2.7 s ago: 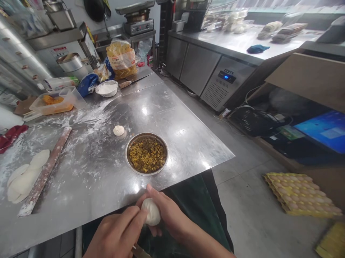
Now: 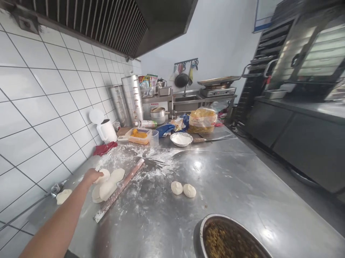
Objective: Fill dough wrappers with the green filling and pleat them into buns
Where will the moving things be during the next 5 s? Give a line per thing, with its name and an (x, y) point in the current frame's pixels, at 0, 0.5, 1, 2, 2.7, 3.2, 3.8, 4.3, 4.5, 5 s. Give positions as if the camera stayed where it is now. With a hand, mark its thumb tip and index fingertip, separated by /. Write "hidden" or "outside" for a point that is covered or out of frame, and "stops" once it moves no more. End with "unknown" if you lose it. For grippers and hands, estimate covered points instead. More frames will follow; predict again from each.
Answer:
dough wrapper / pleated bun: (102, 176) outside outside outside outside outside outside outside outside outside
flat metal filling spatula: (125, 188) (166, 253) outside (211, 243) (210, 257) outside outside (212, 229) (220, 242) outside
left hand: (107, 165)/(104, 164) outside outside (199, 236)/(204, 244) (211, 256)/(210, 257) (243, 257)/(247, 251) outside (205, 228)/(207, 228) (214, 241)/(216, 247) outside

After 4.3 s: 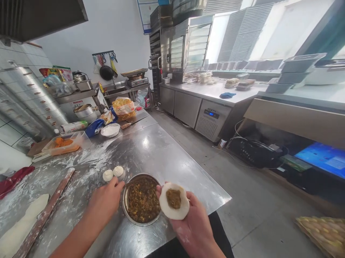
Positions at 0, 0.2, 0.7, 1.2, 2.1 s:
dough wrapper / pleated bun: (174, 201) (176, 217) (174, 220) (168, 212) (156, 197)
flat metal filling spatula: (124, 186) (130, 190) (134, 199) (138, 190) (151, 205)
left hand: (117, 189)/(123, 187) (125, 193)/(130, 195) (135, 198)/(139, 197) (134, 193)/(140, 186) (132, 215)/(149, 204)
right hand: (178, 189)/(169, 182) (178, 200)/(171, 195) (178, 204)/(173, 200) unknown

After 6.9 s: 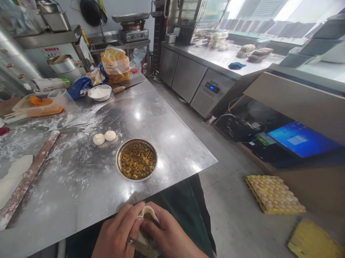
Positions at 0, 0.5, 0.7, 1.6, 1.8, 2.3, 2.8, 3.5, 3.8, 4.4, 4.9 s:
dough wrapper / pleated bun: (147, 224) (150, 224) (150, 221) (151, 218) (151, 218) (153, 214) (151, 214) (152, 210) (152, 209) (151, 207) (150, 210)
flat metal filling spatula: (143, 248) (150, 247) (149, 243) (154, 240) (152, 239) (154, 235) (157, 236) (157, 235) (159, 238) (158, 236) (154, 238)
left hand: (138, 219)/(146, 207) (141, 226)/(147, 222) (140, 225)/(150, 209) (139, 221)/(151, 211) (139, 221)/(152, 205) (138, 213)/(149, 197) (141, 217)/(151, 207) (137, 214)/(150, 197) (140, 215)/(151, 199) (138, 214)/(150, 197) (137, 214)/(148, 201)
right hand: (140, 220)/(141, 226) (148, 224)/(142, 227) (147, 232)/(142, 225) (149, 219)/(143, 221) (146, 218)/(145, 220) (150, 204)/(143, 205) (148, 210)/(142, 211) (150, 203)/(142, 205) (147, 206)/(141, 207) (147, 203)/(140, 202) (153, 193)/(140, 205)

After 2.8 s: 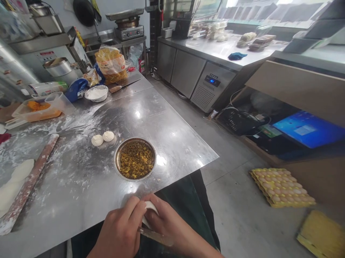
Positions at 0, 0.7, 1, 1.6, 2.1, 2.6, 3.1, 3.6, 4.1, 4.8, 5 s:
flat metal filling spatula: (155, 237) (155, 236) (157, 238) (156, 236) (153, 238) (155, 238) (155, 242) (151, 243) (148, 243) (140, 248) (140, 248)
left hand: (139, 217)/(149, 207) (135, 215)/(148, 197) (137, 216)/(149, 199) (136, 215)/(148, 197) (135, 215)/(146, 201) (136, 218)/(151, 198) (135, 215)/(148, 202) (132, 217)/(146, 199) (129, 218)/(143, 202) (132, 223)/(143, 207) (128, 224)/(143, 207)
right hand: (146, 210)/(140, 211) (146, 204)/(140, 205) (144, 206)/(138, 208) (144, 203)/(137, 202) (149, 193)/(138, 205) (151, 186)/(139, 209) (149, 184)/(137, 204) (145, 185)/(133, 208) (145, 184)/(135, 209) (143, 184)/(132, 205) (145, 183)/(136, 208)

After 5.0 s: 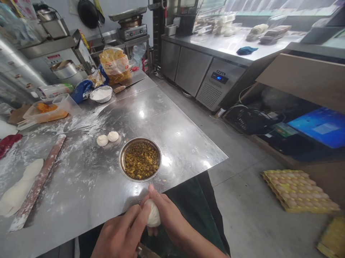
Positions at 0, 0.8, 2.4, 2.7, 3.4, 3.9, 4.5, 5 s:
dough wrapper / pleated bun: (153, 214) (151, 216) (92, 143) stops
round dough wrapper: hidden hidden hidden hidden hidden (24, 173) (125, 200) (180, 187)
flat metal filling spatula: (147, 252) (136, 252) (85, 133) (91, 142) (52, 150) (22, 157) (106, 188) hidden
left hand: (135, 226)/(149, 209) (133, 227)/(145, 215) (89, 137)/(86, 136) (94, 144)/(90, 134) unknown
right hand: (151, 184)/(143, 210) (144, 190)/(137, 211) (181, 148)/(183, 146) unknown

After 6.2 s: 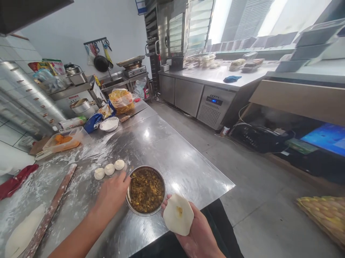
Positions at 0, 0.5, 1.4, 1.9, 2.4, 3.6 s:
round dough wrapper: (178, 214) (178, 214) (180, 210) (182, 205) (152, 188) (155, 189)
flat metal filling spatula: (130, 176) (130, 184) (132, 199) (135, 196) (141, 182) hidden
right hand: (180, 197)/(171, 194) (179, 196)/(169, 195) (182, 192)/(177, 191) (186, 189)/(177, 186) (159, 174)/(154, 173) (165, 173)/(154, 171)

